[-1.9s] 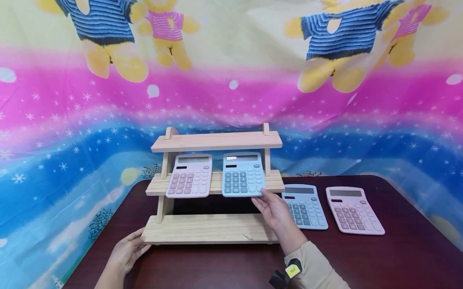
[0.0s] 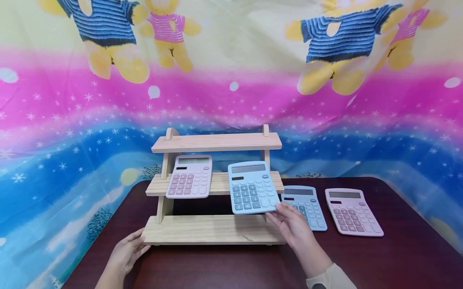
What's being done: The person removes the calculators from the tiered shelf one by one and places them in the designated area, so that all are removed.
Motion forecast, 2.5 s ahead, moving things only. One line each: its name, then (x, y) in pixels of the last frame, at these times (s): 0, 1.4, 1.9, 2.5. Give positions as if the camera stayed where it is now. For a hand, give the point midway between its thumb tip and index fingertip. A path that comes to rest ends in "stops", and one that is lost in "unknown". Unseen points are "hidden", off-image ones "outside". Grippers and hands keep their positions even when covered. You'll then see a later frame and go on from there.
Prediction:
light blue calculator: (253, 187) (287, 197) (299, 204) (312, 215)
right hand: (278, 203) (320, 221) (334, 233) (345, 243)

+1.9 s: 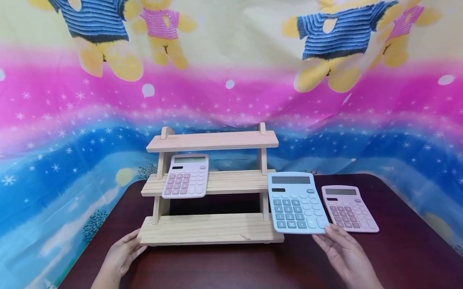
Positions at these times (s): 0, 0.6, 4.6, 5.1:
light blue calculator: (297, 202) (309, 213) (319, 252) (319, 252)
right hand: (331, 230) (342, 240) unknown

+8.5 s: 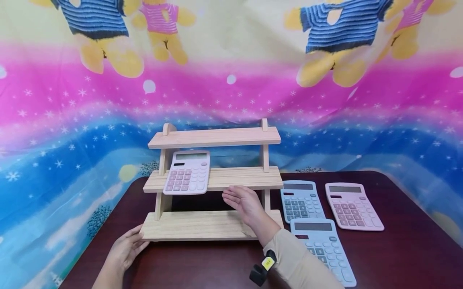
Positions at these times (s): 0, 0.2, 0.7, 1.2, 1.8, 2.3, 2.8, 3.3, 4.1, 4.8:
pale pink calculator: (187, 173) (187, 173) (187, 173) (188, 173) (188, 173) (190, 174) (199, 176) (219, 174) (256, 178) (290, 187)
right hand: (231, 187) (226, 186) (215, 186) (209, 185) (207, 185) (210, 185) (221, 188) (244, 188) (285, 194) (321, 204)

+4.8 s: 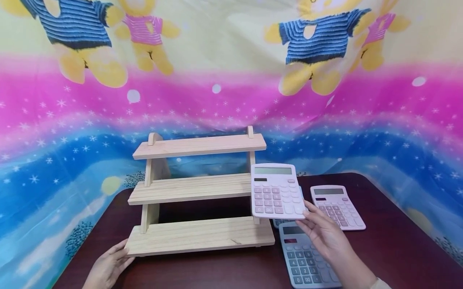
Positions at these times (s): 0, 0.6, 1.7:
pale pink calculator: (277, 190) (292, 197) hidden
right hand: (307, 206) (324, 215) unknown

